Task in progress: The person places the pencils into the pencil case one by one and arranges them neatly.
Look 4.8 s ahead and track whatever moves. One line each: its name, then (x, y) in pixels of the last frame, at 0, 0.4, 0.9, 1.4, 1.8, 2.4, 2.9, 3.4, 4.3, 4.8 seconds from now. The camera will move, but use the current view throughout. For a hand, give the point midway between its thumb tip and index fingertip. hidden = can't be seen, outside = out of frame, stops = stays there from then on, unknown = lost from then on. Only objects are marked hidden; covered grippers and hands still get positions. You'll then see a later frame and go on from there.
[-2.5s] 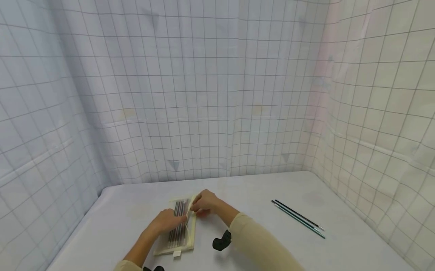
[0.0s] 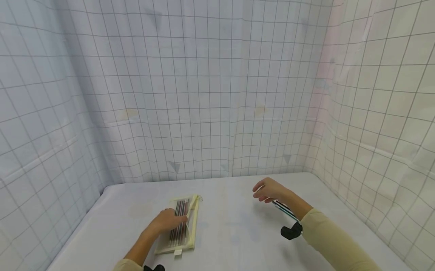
thin black brush pencil: (299, 215) (299, 215) (299, 215) (299, 215) (299, 214) (298, 207) (281, 205) (263, 209) (215, 220) (196, 223)
right hand: (246, 193) (261, 195) (279, 202) (285, 210) (285, 210) (282, 204) (265, 199) (247, 200) (203, 211) (186, 211)

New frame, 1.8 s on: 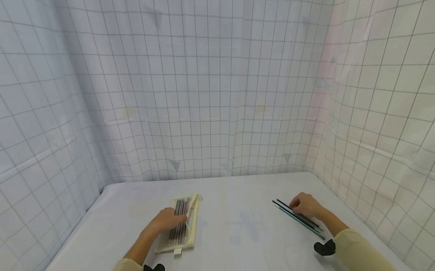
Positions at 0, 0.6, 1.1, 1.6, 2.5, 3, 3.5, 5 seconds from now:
thin black brush pencil: (298, 213) (297, 207) (280, 204) (263, 209) (214, 219) (196, 222) hidden hidden
right hand: (285, 209) (282, 203) (265, 198) (247, 199) (202, 210) (186, 210) (179, 211) (197, 202)

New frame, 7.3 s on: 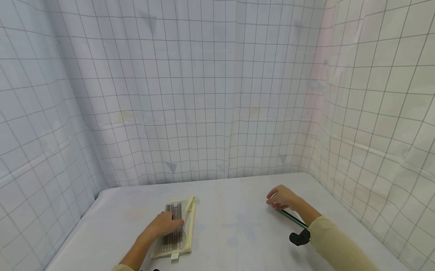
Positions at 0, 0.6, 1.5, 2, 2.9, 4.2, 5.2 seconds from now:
thin dark green brush pencil: (293, 217) (293, 217) (293, 213) (283, 211) (263, 209) (209, 223) (183, 229)
right hand: (260, 200) (276, 206) (277, 207) (267, 203) (248, 203) (195, 215) (180, 212)

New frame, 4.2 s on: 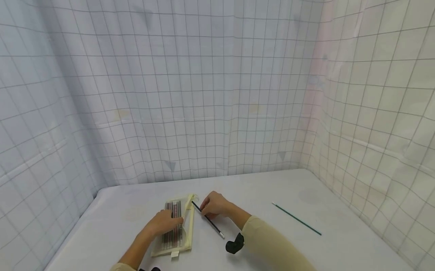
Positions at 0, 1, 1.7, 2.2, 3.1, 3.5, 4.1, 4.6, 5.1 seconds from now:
thin dark green brush pencil: (208, 220) (183, 227) hidden hidden hidden hidden hidden hidden hidden
right hand: (194, 212) (179, 210) (178, 211) (184, 208) (214, 197) (228, 194) (250, 195) (267, 200) (282, 212)

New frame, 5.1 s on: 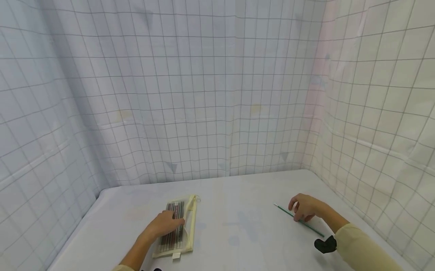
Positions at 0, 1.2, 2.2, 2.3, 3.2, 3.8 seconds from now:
thin teal brush pencil: (300, 221) (280, 209) (255, 209) (251, 209) (214, 220) (196, 224)
right hand: (284, 214) (265, 202) (241, 203) (237, 204) (202, 214) (183, 215)

